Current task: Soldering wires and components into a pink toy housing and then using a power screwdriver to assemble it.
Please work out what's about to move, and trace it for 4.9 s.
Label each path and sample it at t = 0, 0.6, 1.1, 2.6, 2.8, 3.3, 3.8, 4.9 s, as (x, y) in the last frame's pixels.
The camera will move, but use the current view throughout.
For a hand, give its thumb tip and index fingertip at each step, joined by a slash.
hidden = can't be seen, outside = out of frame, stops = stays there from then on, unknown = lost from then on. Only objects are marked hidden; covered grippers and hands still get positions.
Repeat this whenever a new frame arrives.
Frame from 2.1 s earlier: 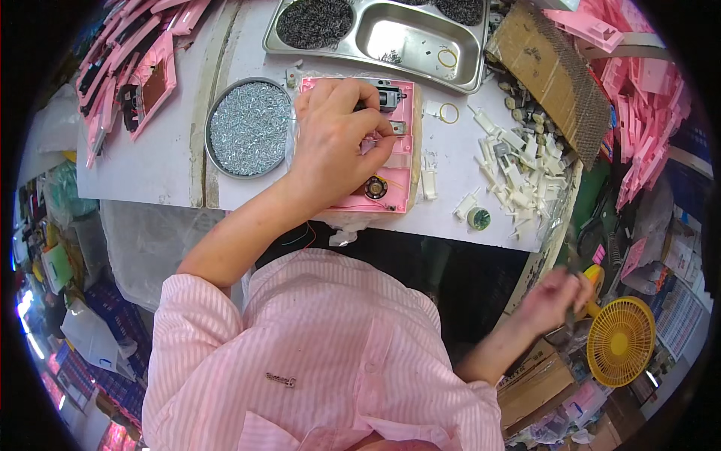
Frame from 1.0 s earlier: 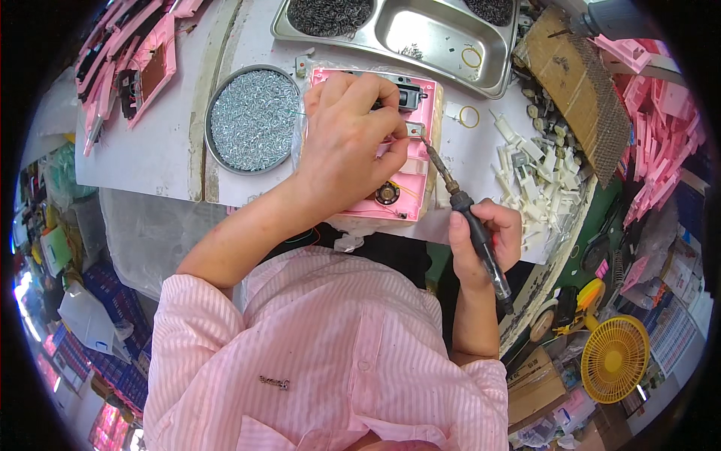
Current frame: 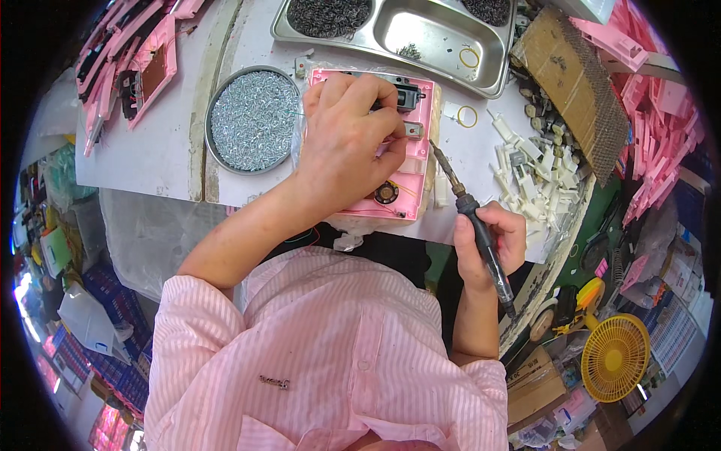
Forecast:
black soldering iron: (473, 219) (463, 218) (488, 221) (475, 213) (472, 209) (465, 204) (475, 210) (491, 215)
left hand: (394, 143)/(391, 139) (392, 143)/(392, 138) (393, 141)/(391, 138) (403, 139)/(399, 133) (403, 139)/(400, 133) (403, 140)/(400, 132) (403, 138)/(402, 130) (324, 140)/(324, 123)
right hand: (455, 216)/(481, 211) (440, 211)/(467, 209) (468, 218)/(495, 216) (453, 209)/(481, 206) (450, 203)/(477, 200) (442, 200)/(468, 195) (452, 207)/(482, 206) (469, 212)/(497, 211)

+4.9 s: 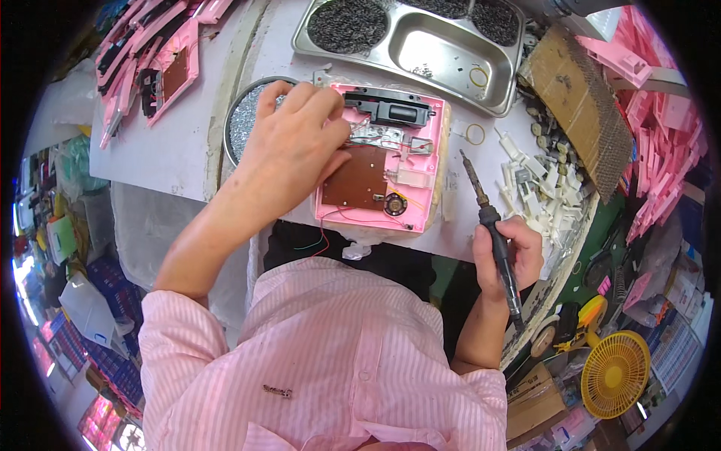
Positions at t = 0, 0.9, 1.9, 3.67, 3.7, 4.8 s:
black soldering iron: (495, 230) (446, 134) (473, 202) (458, 185) (458, 185) (504, 229)
left hand: (337, 152)/(338, 136) (392, 146)/(389, 138) (380, 134)/(370, 129) stops
right hand: (474, 226)/(500, 226) (405, 143)/(435, 96) (454, 204)/(481, 186) (438, 186)/(454, 167) (439, 186)/(455, 166) (492, 226)/(513, 212)

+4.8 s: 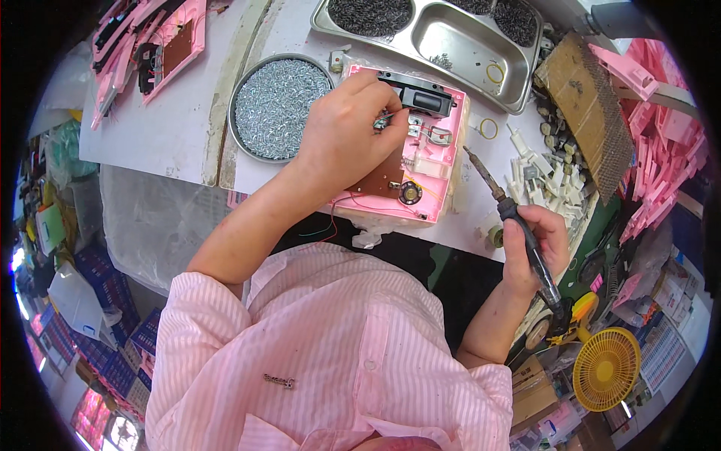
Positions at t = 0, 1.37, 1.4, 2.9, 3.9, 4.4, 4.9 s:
black soldering iron: (516, 223) (480, 248) (480, 248) (483, 249) (587, 372) hidden hidden
left hand: (399, 117)/(388, 113) (409, 185)/(411, 176) (408, 184)/(411, 176) (396, 196)/(414, 186) (396, 182)/(415, 175) (401, 194)/(416, 178) (418, 159)/(440, 146)
right hand: (504, 220)/(525, 207) (462, 252)/(482, 239) (462, 252)/(481, 238) (466, 248)/(482, 233) (603, 346)/(602, 347) (551, 264)/(555, 249) (418, 203)/(432, 184)

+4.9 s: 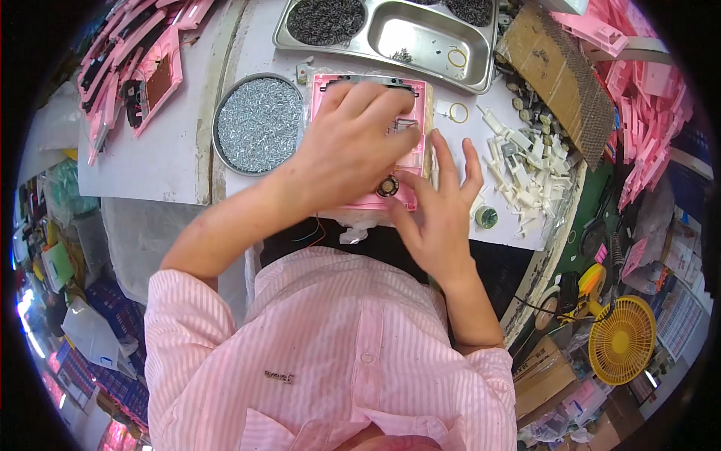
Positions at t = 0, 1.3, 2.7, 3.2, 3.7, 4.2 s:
pink plastic back cover: (591, 32) (594, 38) (492, 139) (397, 125) (376, 132) (368, 140)
left hand: (391, 153)/(409, 137) (351, 185)/(405, 138) (366, 105)/(387, 78) (358, 172)/(327, 92) (346, 173)/(315, 106) (277, 139)/(269, 120)
right hand: (397, 195)/(408, 175) (618, 40)/(615, 48) (594, 152)/(563, 124) (429, 174)/(470, 125) (417, 160)/(424, 119) (563, 67)/(563, 48)

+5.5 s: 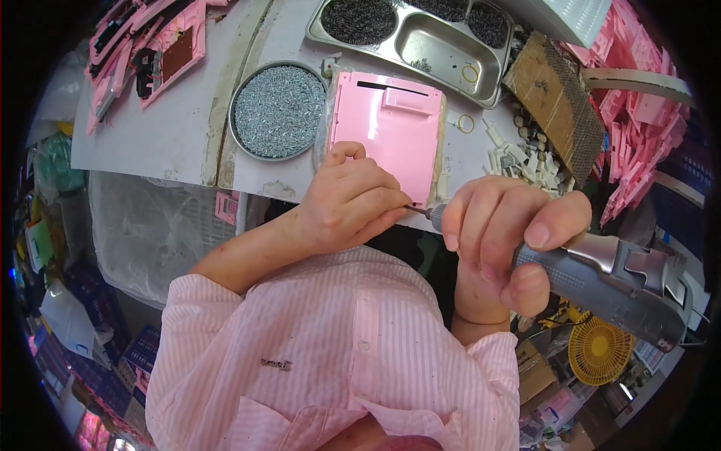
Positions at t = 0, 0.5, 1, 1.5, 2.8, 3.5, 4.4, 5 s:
gray power screwdriver: (586, 276) (536, 259) (573, 261) (554, 182) (603, 152) (578, 82) outside (360, 34)
left hand: (400, 212)/(404, 201) (406, 194)/(385, 194) (410, 212)/(416, 203) (290, 118)/(286, 111) (385, 132)/(368, 132) (384, 137)/(388, 127) (292, 103)/(284, 98) (332, 153)/(318, 133)
right hand: (527, 302)/(541, 233) (455, 227)/(475, 204) (522, 276)/(530, 225) (484, 151)/(494, 138) (556, 122)/(565, 98) (547, 84)/(536, 41) (338, 30)/(352, 17) (385, 90)/(361, 40)

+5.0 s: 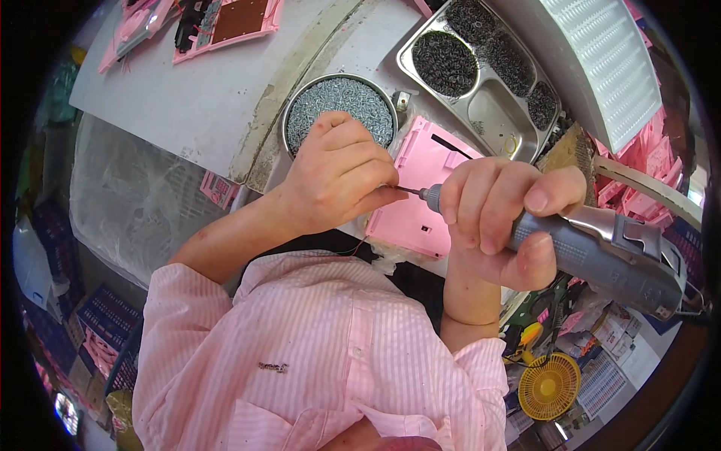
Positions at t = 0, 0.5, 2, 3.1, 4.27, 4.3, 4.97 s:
gray power screwdriver: (575, 246) (567, 218) (488, 295) (594, 304) (633, 157) stops
pink toy housing with circuit board: (231, 20) (231, 20) (231, 20) (231, 20) (416, 177) stops
left hand: (390, 196)/(389, 178) (372, 173)/(349, 162) (369, 155)/(402, 124) (222, 83)/(197, 76) (363, 233)/(379, 226) (366, 235)/(381, 226) (393, 257)/(406, 255)
right hand: (540, 249)/(537, 191) (488, 186)/(491, 145) (379, 272)/(399, 258) (564, 376)/(576, 323) (453, 228)/(456, 229) (453, 225)/(458, 226) (449, 213)/(451, 198)

